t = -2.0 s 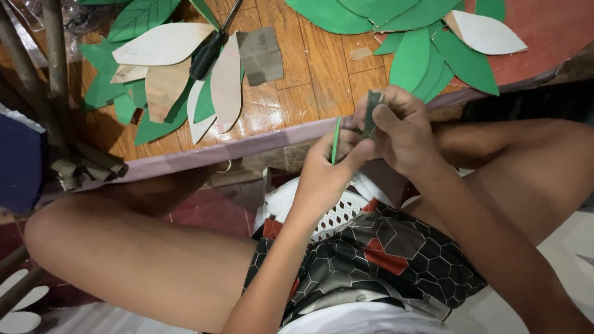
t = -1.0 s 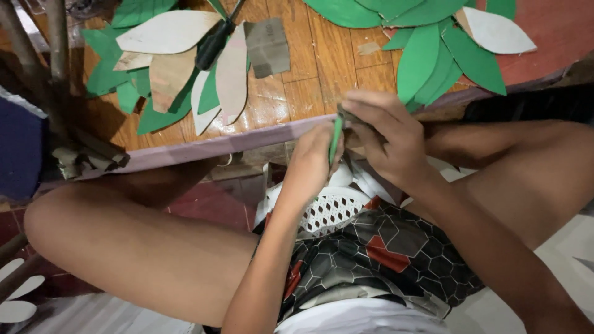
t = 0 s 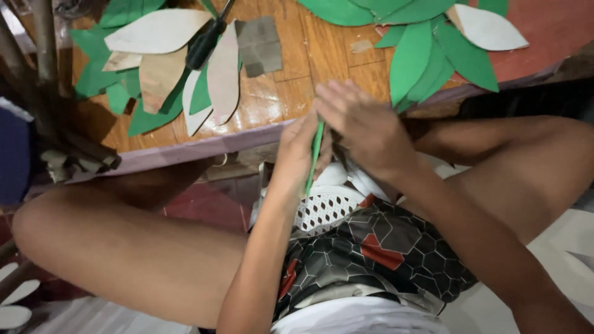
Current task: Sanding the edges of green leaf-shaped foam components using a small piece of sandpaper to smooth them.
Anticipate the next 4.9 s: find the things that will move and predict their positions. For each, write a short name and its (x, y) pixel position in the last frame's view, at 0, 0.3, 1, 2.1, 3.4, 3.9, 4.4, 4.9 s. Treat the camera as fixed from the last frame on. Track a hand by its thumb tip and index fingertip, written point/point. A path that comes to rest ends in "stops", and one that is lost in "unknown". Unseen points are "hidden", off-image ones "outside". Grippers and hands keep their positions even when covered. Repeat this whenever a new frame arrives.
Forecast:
green leaf-shaped foam cutout: (316, 154) (318, 152) (320, 147) (323, 154) (296, 133) (295, 141) (284, 140) (285, 140)
small dark folded sandpaper: hidden hidden hidden hidden (336, 114) (321, 111) (320, 109) (331, 118)
left hand: (312, 109)/(324, 134) (311, 112)/(322, 138) (312, 109)/(323, 131) (318, 114)/(327, 141) (321, 124)/(310, 129) (323, 128)/(302, 130) (315, 119)/(289, 126) (323, 120)/(293, 127)
right hand: (340, 123)/(313, 108) (343, 116)/(322, 101) (348, 109)/(314, 91) (354, 118)/(325, 103) (339, 113)/(349, 97) (347, 113)/(322, 117) (345, 123)/(324, 118) (340, 120)/(345, 100)

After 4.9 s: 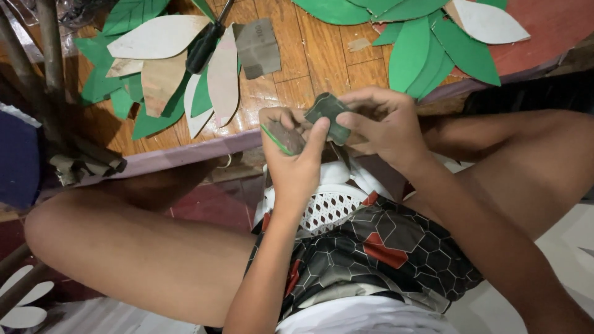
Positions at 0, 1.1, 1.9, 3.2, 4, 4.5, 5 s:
green leaf-shaped foam cutout: (283, 141) (277, 137) (273, 135) (288, 130) (281, 134) (277, 137) (290, 136)
small dark folded sandpaper: (329, 118) (329, 119) (326, 125) (341, 123) (334, 127) (336, 130) (341, 128)
left hand: (321, 120)/(291, 128) (315, 113)/(292, 128) (315, 118)/(295, 126) (329, 124)/(305, 114) (322, 143)/(301, 122) (325, 140)/(306, 120) (332, 132)/(326, 127)
right hand: (339, 120)/(344, 99) (332, 121)/(342, 110) (336, 123)/(342, 117) (350, 116)/(350, 111) (335, 159)/(327, 110) (331, 144)/(330, 125) (330, 137)/(331, 142)

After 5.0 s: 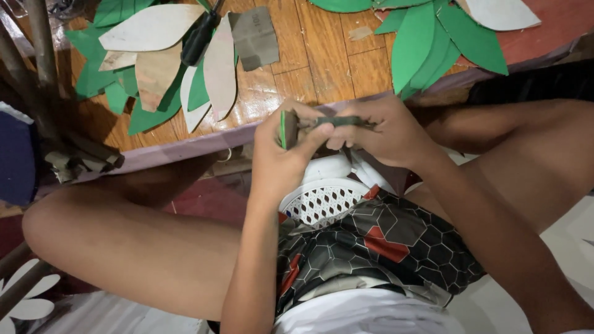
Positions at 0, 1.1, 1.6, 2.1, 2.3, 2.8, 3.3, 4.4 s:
green leaf-shaped foam cutout: (287, 131) (279, 116) (312, 134) (307, 141) (305, 150) (309, 138) (313, 138) (311, 143)
small dark folded sandpaper: (340, 122) (325, 106) (345, 78) (306, 90) (297, 126) (308, 96) (321, 98) (322, 117)
left hand: (330, 126)/(324, 121) (314, 103)/(308, 101) (306, 100)/(320, 125) (308, 98)/(314, 116) (311, 96)/(318, 111) (308, 99)/(315, 116) (304, 95)/(316, 107) (308, 98)/(326, 118)
right hand: (328, 132)/(329, 137) (333, 97)/(329, 94) (347, 91)/(351, 74) (323, 117)/(309, 100) (317, 140)/(307, 106) (329, 101)/(312, 92) (334, 111)/(311, 110) (330, 119)/(317, 115)

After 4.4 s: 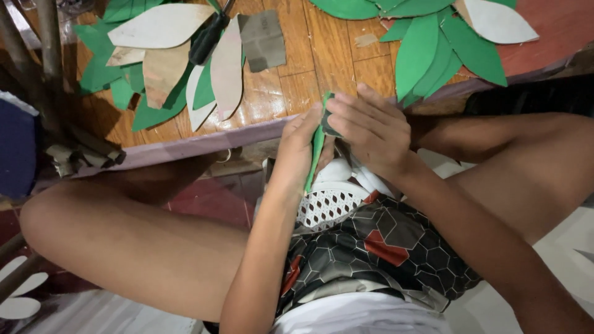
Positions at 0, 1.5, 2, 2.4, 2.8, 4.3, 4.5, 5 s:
green leaf-shaped foam cutout: (316, 146) (312, 148) (311, 150) (310, 149) (309, 142) (303, 150) (309, 149) (320, 148)
small dark folded sandpaper: (330, 121) (306, 146) hidden hidden hidden (375, 105) (375, 107) (346, 113)
left hand: (316, 102)/(332, 122) (314, 110)/(312, 133) (305, 106)/(315, 119) (307, 102)/(319, 118) (308, 100)/(318, 120) (301, 105)/(308, 136) (310, 108)/(317, 136) (320, 113)/(333, 134)
right hand: (338, 122)/(325, 118) (318, 151)/(303, 148) (311, 130)/(300, 128) (344, 128)/(311, 118) (323, 145)/(308, 147) (390, 107)/(377, 102) (387, 107)/(375, 102) (344, 121)/(342, 106)

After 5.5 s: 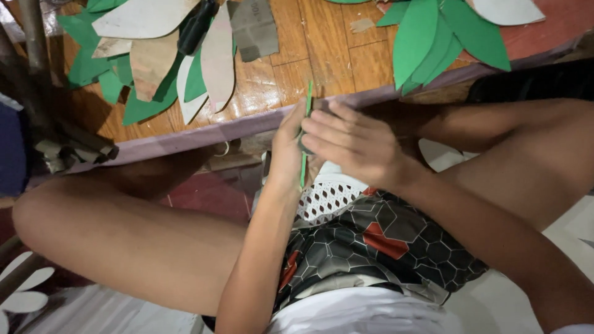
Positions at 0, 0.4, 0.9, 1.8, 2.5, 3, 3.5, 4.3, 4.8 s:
green leaf-shaped foam cutout: (305, 139) (310, 138) (313, 146) (306, 141) (317, 145) (312, 160) (307, 179) (306, 145) (316, 141)
small dark folded sandpaper: (311, 135) (331, 106) (310, 105) (316, 84) (349, 76) (311, 119) hidden hidden hidden
left hand: (303, 98)/(319, 109) (312, 99)/(326, 121) (318, 107)/(328, 124) (305, 95)/(310, 124) (317, 102)/(327, 131) (322, 114)/(328, 131) (313, 118)/(325, 131) (305, 101)/(314, 127) (314, 105)/(325, 127)
right hand: (326, 129)/(304, 128) (333, 111)/(326, 99) (328, 115)/(322, 105) (327, 101)/(316, 87) (357, 83)/(338, 79) (341, 146)/(314, 123) (349, 114)/(361, 134) (358, 97)/(354, 102) (336, 120)/(324, 121)

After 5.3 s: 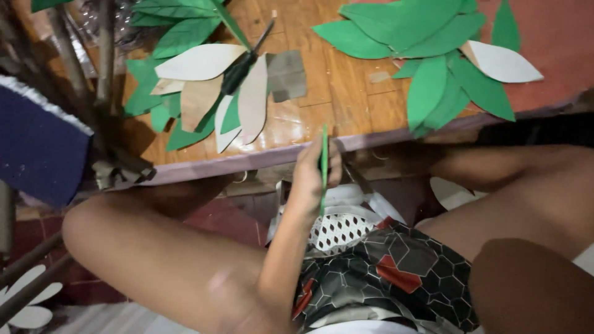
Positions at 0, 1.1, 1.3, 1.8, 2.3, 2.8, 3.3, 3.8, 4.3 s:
green leaf-shaped foam cutout: (325, 168) (307, 166) (300, 167) (302, 162) (305, 166) (307, 161) (304, 163) stops
small dark folded sandpaper: hidden (324, 132) (323, 136) (319, 129) (316, 137) (315, 139) (316, 142) stops
left hand: (318, 132)/(327, 153) (305, 128)/(320, 148) (298, 125)/(314, 146) (305, 123)/(316, 141) (304, 122)/(322, 140) (308, 119)/(331, 136) (308, 126)/(328, 142) (300, 123)/(320, 139) (299, 123)/(322, 139)
right hand: (314, 181)/(286, 178) (342, 133)/(318, 129) (341, 136)/(319, 129) (333, 130)/(318, 120) (326, 141)/(313, 132) (326, 149)/(312, 138) (328, 148)/(312, 138) (320, 156)/(314, 140) (328, 145)/(313, 140)

